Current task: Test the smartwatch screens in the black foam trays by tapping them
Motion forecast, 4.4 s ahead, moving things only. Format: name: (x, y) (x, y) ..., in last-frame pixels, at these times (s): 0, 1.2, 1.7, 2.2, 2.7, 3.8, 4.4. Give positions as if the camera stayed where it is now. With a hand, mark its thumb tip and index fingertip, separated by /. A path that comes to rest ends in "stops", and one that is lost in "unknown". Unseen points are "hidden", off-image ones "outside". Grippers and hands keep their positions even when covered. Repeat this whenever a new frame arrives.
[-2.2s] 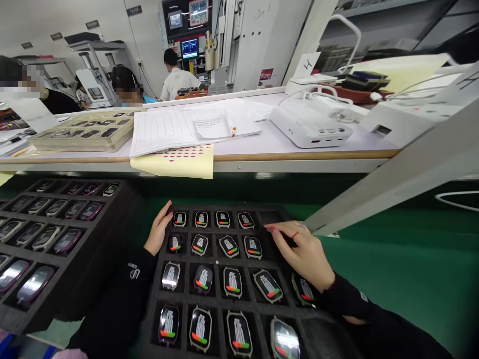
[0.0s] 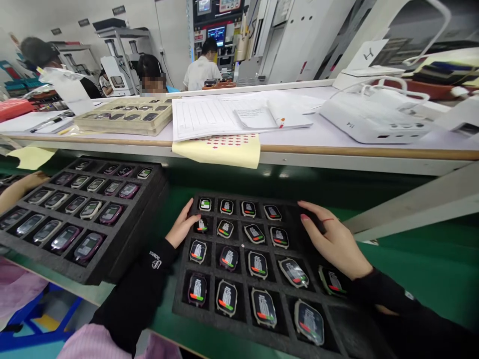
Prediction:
left hand: (199, 214)/(194, 197) (205, 224)/(193, 199) (205, 229)/(192, 202) (207, 238)/(196, 202) (208, 240)/(200, 203) (205, 254)/(196, 206) (197, 213)/(192, 201)
right hand: (303, 216)/(296, 204) (253, 237)/(240, 219) (239, 249)/(228, 230) (238, 254)/(226, 234) (243, 248)/(228, 234) (250, 253)/(228, 249) (271, 224)/(250, 224)

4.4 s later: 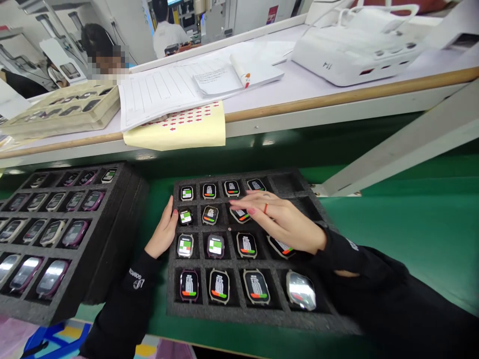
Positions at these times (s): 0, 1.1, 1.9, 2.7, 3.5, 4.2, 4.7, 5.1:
black foam tray of lit smartwatches: (246, 236) (240, 226) (239, 227) (238, 226) (239, 227) (242, 224) (241, 216) (240, 215)
left hand: (177, 209)/(171, 195) (173, 201)/(171, 188) (175, 200)/(171, 188) (175, 200)/(172, 189) (176, 198)/(171, 188) (176, 198)/(171, 187) (174, 193)/(170, 183) (174, 191)/(169, 183)
right hand: (248, 208)/(229, 211) (261, 180)/(273, 170) (256, 220)/(240, 223) (290, 222)/(266, 223) (307, 240)/(284, 228) (309, 208)/(311, 185) (304, 203)/(303, 178) (309, 216)/(300, 180)

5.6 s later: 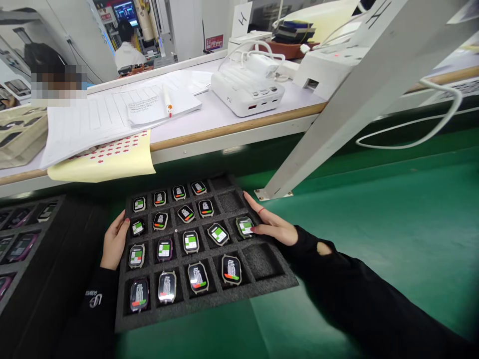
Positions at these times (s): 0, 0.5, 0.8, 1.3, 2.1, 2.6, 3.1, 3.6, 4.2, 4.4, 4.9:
left hand: (130, 217)/(128, 209) (130, 219)/(128, 210) (130, 219)/(128, 209) (130, 220)/(129, 210) (132, 219)/(129, 210) (132, 219)/(129, 210) (132, 219)/(129, 210) (131, 219)/(129, 209) (131, 220)/(130, 210) (130, 221)/(130, 211) (131, 227)/(131, 215)
right hand: (250, 227)/(243, 192) (259, 232)/(242, 194) (257, 228)/(241, 191) (250, 237)/(242, 205) (254, 264)/(228, 246) (254, 259)/(226, 246) (258, 270)/(229, 273) (242, 257)/(231, 226) (234, 278)/(213, 259) (226, 298)/(201, 281) (200, 308)/(174, 296)

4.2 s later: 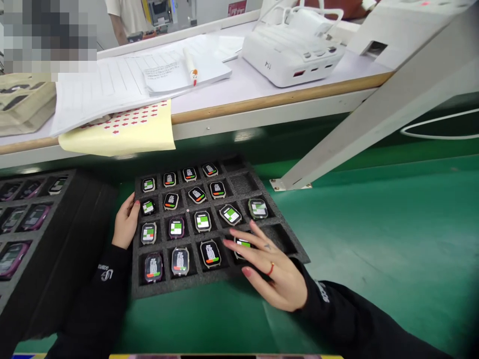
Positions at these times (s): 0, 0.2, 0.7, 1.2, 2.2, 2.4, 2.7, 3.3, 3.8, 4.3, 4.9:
purple smartwatch: (153, 267) (153, 267) (153, 267) (153, 267) (153, 267) (153, 267) (153, 267) (153, 267) (153, 267) (147, 268) (185, 269)
left hand: (140, 200)/(139, 191) (139, 201)/(138, 191) (140, 207)/(139, 195) (139, 220)/(137, 205) (138, 219)/(136, 205) (137, 218)/(136, 205) (137, 218)/(135, 204) (139, 278)/(150, 257) (148, 277)/(149, 260) (148, 279)/(153, 259) (188, 286)/(192, 254)
right hand: (248, 262)/(229, 243) (237, 280)/(214, 262) (211, 287)/(186, 275) (186, 296)/(160, 283) (167, 292)/(140, 280) (166, 293)/(140, 284) (171, 284)/(144, 280) (250, 234)/(229, 231) (233, 255)/(214, 256) (213, 277)/(193, 275) (199, 283)/(194, 265)

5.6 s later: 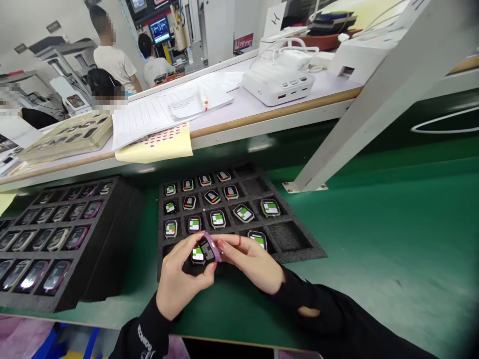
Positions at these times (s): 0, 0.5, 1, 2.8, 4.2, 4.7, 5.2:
black foam tray of lit smartwatches: (219, 214) (219, 214) (219, 214) (218, 215) (218, 237) stops
purple smartwatch: (213, 247) (199, 251) (182, 256) (155, 259) stops
left hand: (206, 262)/(205, 234) (202, 264)/(199, 238) (187, 267)/(182, 236) (157, 193)/(161, 188) (153, 201)/(158, 198) stops
right hand: (218, 243)/(205, 242) (208, 246)/(199, 250) (188, 275)/(182, 239) (268, 180)/(267, 168) (237, 186)/(229, 177) (237, 187)/(228, 181) (236, 186)/(228, 181)

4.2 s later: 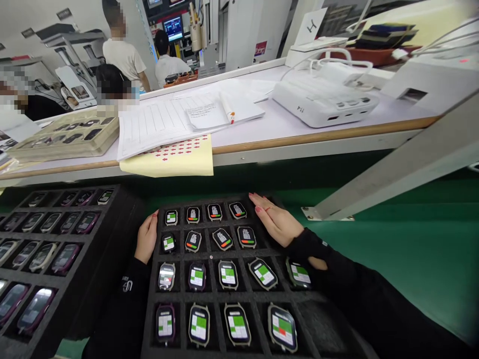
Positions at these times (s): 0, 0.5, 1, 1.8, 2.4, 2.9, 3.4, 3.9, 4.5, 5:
silver smartwatch: (193, 240) (193, 240) (193, 240) (193, 240) (193, 240) (193, 240) (193, 240) (193, 240) (159, 262) (156, 261)
right hand: (254, 208)/(243, 195) (253, 210)/(242, 199) (253, 209)/(242, 199) (254, 209)/(244, 200) (253, 209)/(243, 202) (281, 199)/(266, 197) (257, 223)/(248, 214) (190, 229)/(196, 238) (191, 228)/(195, 236) (189, 231)/(190, 236)

